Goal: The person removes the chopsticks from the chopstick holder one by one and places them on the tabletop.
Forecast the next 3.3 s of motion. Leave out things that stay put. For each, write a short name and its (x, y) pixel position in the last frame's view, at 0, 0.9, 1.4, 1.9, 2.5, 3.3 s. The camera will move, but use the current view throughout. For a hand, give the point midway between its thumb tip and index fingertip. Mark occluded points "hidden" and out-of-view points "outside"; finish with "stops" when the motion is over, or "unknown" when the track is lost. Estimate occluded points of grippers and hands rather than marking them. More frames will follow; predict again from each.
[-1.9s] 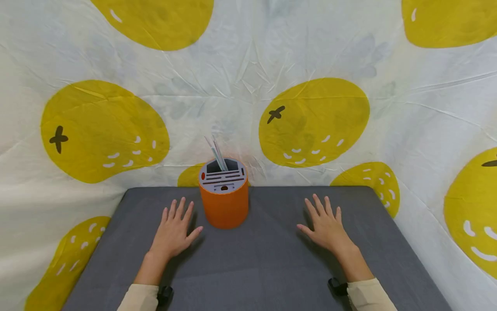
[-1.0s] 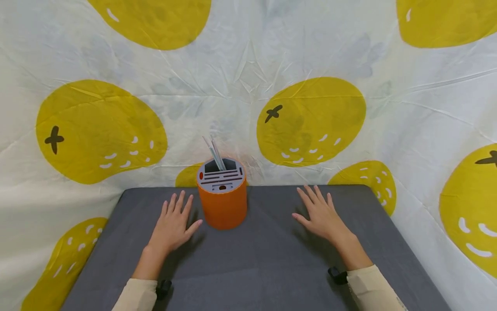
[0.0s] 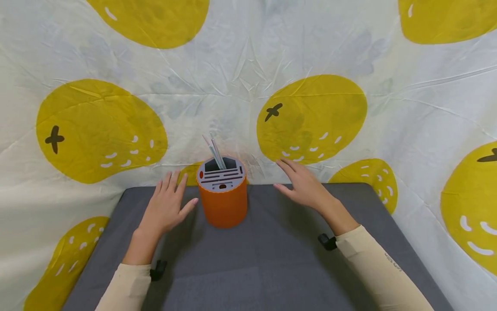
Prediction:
pale green chopstick: hidden hidden hidden hidden (223, 159) (232, 143)
left hand: (195, 188) (211, 175) (219, 171) (220, 172) unknown
right hand: (281, 174) (249, 150) (231, 147) (222, 148) (223, 148) (235, 129)

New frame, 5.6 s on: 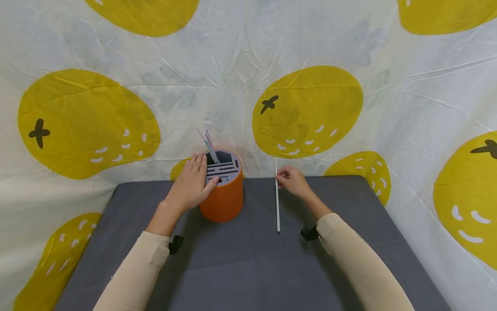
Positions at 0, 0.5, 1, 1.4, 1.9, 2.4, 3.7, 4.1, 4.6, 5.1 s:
pale green chopstick: (277, 195) (271, 208) (269, 212) (267, 212) (265, 214) stops
right hand: (281, 177) (274, 191) (271, 195) (270, 196) (269, 198) (270, 195) (245, 156) (228, 152) (218, 156) (218, 154)

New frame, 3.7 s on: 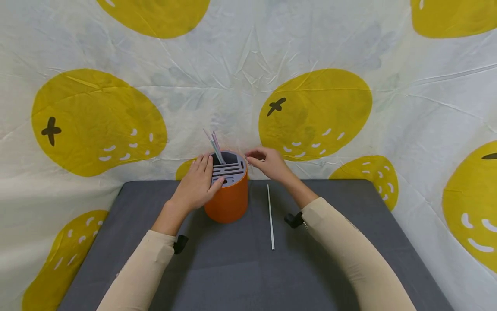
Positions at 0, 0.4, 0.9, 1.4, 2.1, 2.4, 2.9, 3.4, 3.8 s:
pale green chopstick: hidden hidden hidden hidden hidden hidden (222, 154) (233, 147) (247, 127)
right hand: (251, 158) (234, 153) (224, 156) (224, 155) (222, 154) (221, 155) (224, 148) (239, 129) (256, 112)

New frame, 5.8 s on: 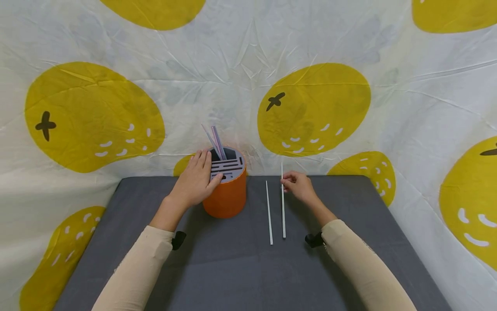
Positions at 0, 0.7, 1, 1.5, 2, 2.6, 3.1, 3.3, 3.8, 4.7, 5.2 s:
pale green chopstick: (283, 199) (282, 212) (281, 212) (280, 213) (277, 217) stops
right hand: (287, 181) (284, 191) (283, 193) (282, 194) (283, 194) (282, 181) (268, 162) (260, 154) (240, 141) (222, 141) (223, 141)

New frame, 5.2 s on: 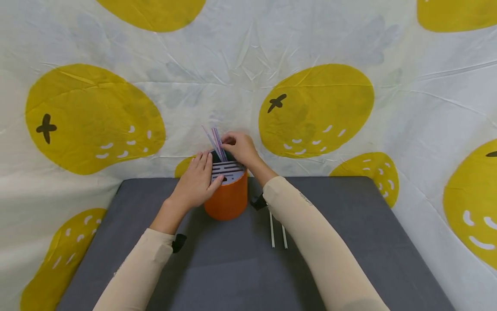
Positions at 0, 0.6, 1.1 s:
light blue chopstick: (223, 150) (228, 149) (235, 130)
right hand: (224, 143) (229, 136) (238, 117)

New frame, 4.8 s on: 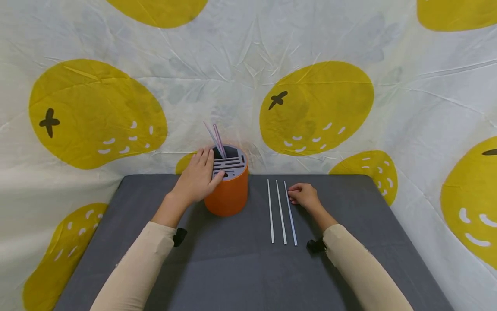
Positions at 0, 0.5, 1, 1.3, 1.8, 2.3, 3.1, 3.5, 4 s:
light blue chopstick: hidden hidden hidden hidden hidden hidden (218, 146) (227, 146) (242, 122)
right hand: (294, 192) (282, 175) (264, 155) (249, 148) (226, 146) (222, 148) (222, 147) (231, 133) (248, 110)

